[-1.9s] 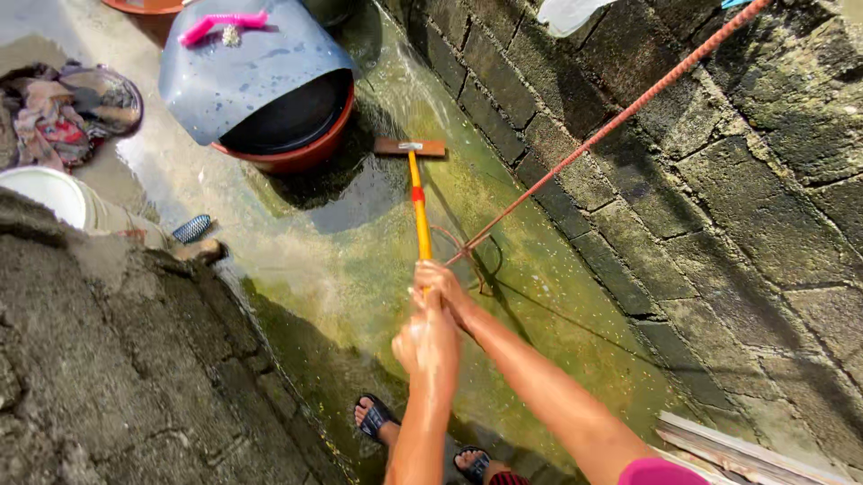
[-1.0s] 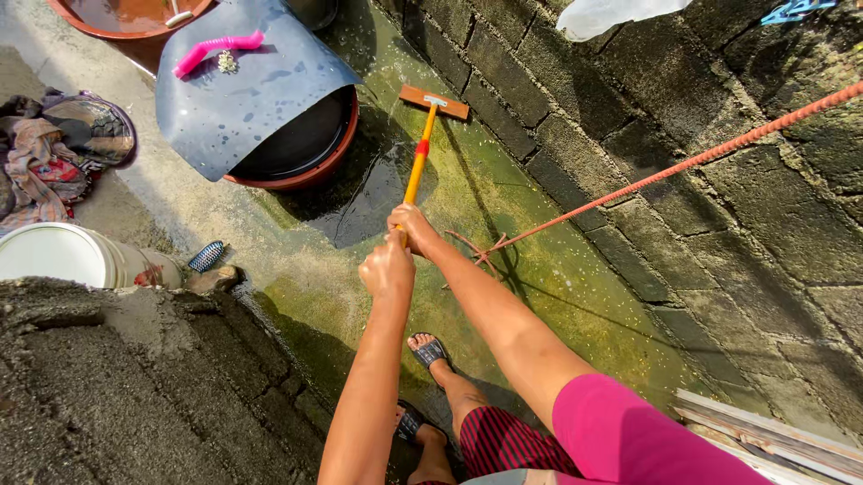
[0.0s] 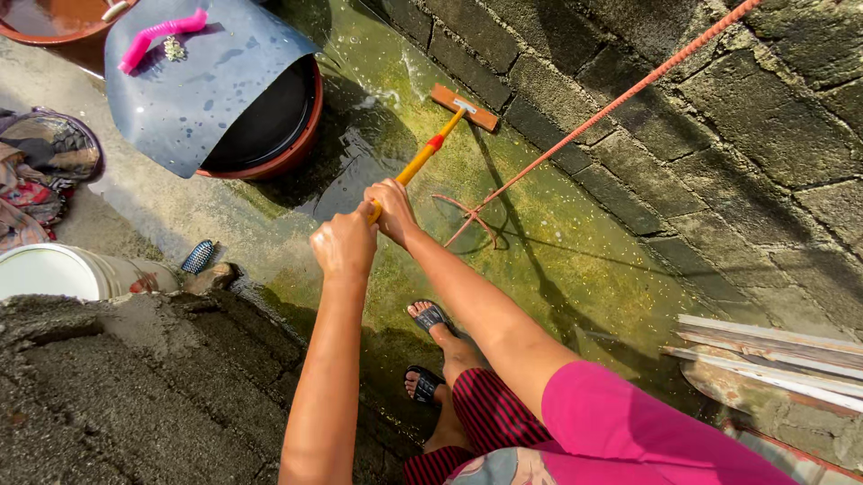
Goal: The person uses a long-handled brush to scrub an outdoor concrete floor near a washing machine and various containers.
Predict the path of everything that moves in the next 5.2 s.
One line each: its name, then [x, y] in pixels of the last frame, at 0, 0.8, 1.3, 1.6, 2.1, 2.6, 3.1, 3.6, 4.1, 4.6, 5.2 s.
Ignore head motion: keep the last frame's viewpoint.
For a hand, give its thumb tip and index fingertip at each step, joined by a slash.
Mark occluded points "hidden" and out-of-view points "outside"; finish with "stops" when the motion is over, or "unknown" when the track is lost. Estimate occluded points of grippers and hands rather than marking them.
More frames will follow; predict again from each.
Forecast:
long-handled scrub brush with yellow handle: [433, 145] [388, 101] [383, 108] [373, 114] [326, 107] [367, 172] [422, 193] [385, 310] outside outside outside
left hand: [372, 230]/[366, 211] [276, 188]/[280, 171] [278, 211]/[283, 191] [284, 205]/[286, 183] [202, 169]/[195, 152] [307, 295]/[300, 270] [414, 292]/[409, 277] [442, 449]/[417, 421] outside outside outside
right hand: [363, 208]/[370, 209] [301, 183]/[304, 185] [306, 204]/[309, 202] [315, 202]/[314, 205] [254, 180]/[251, 181] [319, 263]/[322, 264] [399, 260]/[406, 262] [399, 395]/[396, 389] outside outside outside

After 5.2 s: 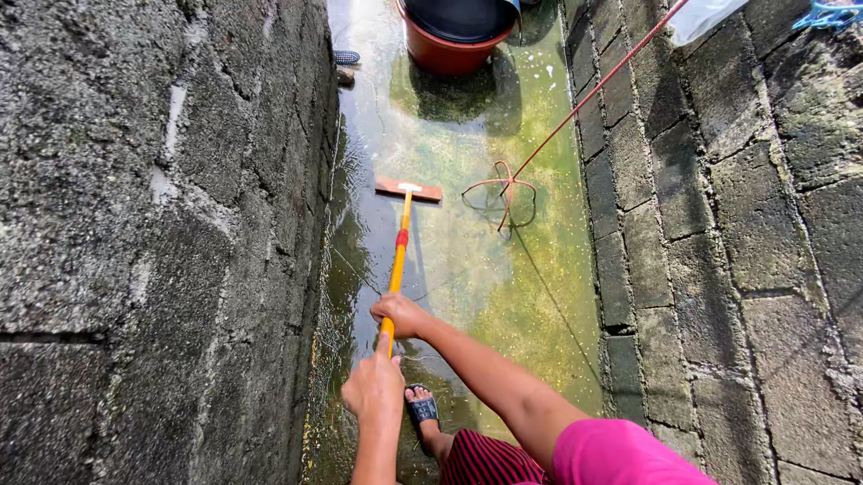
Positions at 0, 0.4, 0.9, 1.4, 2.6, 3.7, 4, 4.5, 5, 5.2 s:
long-handled scrub brush with yellow handle: [402, 240] [386, 310] [409, 255] [404, 269] [406, 214] [404, 201] [404, 211] [400, 205] [398, 208] [402, 191]
left hand: [396, 359]/[383, 334] outside/[352, 451] [414, 383]/[405, 359] [421, 421]/[409, 396] [410, 328]/[402, 307] [413, 290]/[399, 282] [413, 341]/[399, 321] [393, 333]/[380, 322] [393, 338]/[381, 326] [405, 313]/[394, 298]
right hand: [382, 330]/[387, 320] [356, 425]/[362, 417] [401, 348]/[403, 342] [391, 361]/[403, 361] [388, 311]/[399, 306] [387, 270]/[402, 272] [389, 309]/[401, 311] [377, 315]/[387, 307] [381, 322]/[388, 312] [394, 296]/[398, 287]

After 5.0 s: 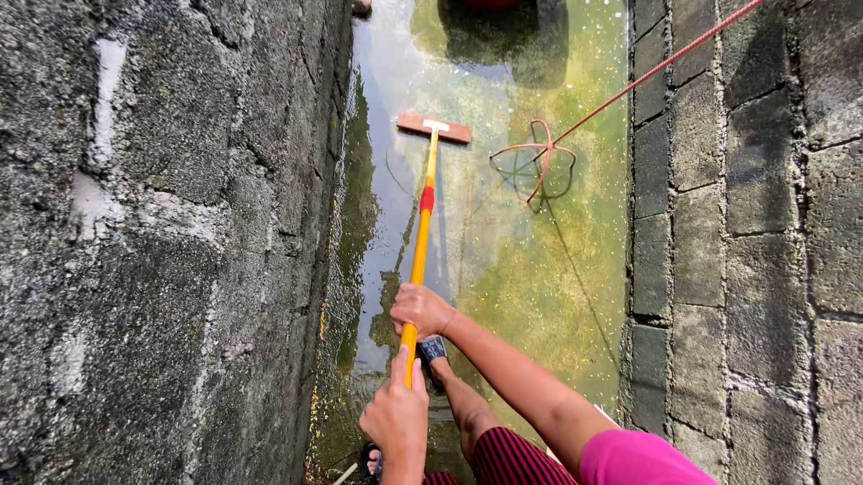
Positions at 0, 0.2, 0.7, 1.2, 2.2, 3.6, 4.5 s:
long-handled scrub brush with yellow handle: [426, 201] [430, 174] [445, 165] [435, 320] [445, 227] [441, 104] [392, 131]
left hand: [416, 365]/[402, 350] [429, 326]/[416, 307] [433, 299]/[418, 272] outside/[396, 459] [437, 392]/[423, 363] [436, 224]/[426, 202] [365, 273]/[354, 258]
right hand: [400, 333]/[408, 323] [415, 297]/[419, 288] [401, 277]/[414, 273] [377, 438]/[395, 442] [409, 363]/[421, 360] [420, 208]/[422, 199] [358, 252]/[362, 247]

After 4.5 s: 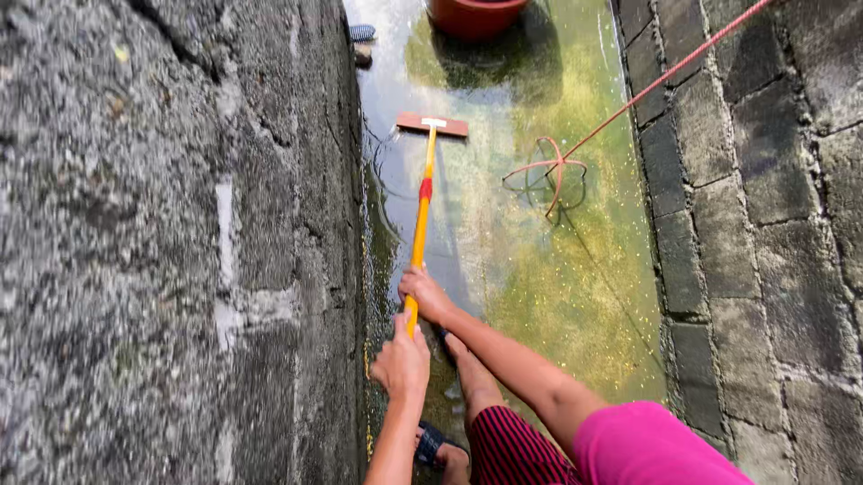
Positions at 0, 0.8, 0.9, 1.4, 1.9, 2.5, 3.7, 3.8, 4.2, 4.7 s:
long-handled scrub brush with yellow handle: [425, 191] [416, 64] [416, 46] [408, 37] [453, 60] [475, 150] [697, 370] [617, 363] [647, 274] [572, 122]
left hand: [419, 329]/[407, 314] [418, 185]/[406, 172] [414, 157]/[404, 145] [388, 131]/[377, 120] [420, 176]/[408, 164] [427, 284]/[413, 265] [690, 482]/[685, 450] [733, 477]/[713, 392] [861, 358]/[845, 219] [609, 129]/[590, 39]
right hand: [405, 303]/[409, 299] [406, 178]/[410, 178] [403, 155]/[408, 154] [384, 134]/[385, 132] [412, 173]/[414, 173] [416, 264]/[417, 266] [570, 334]/[578, 346] [605, 331]/[611, 339] [615, 273]/[623, 291] [526, 133]/[536, 150]

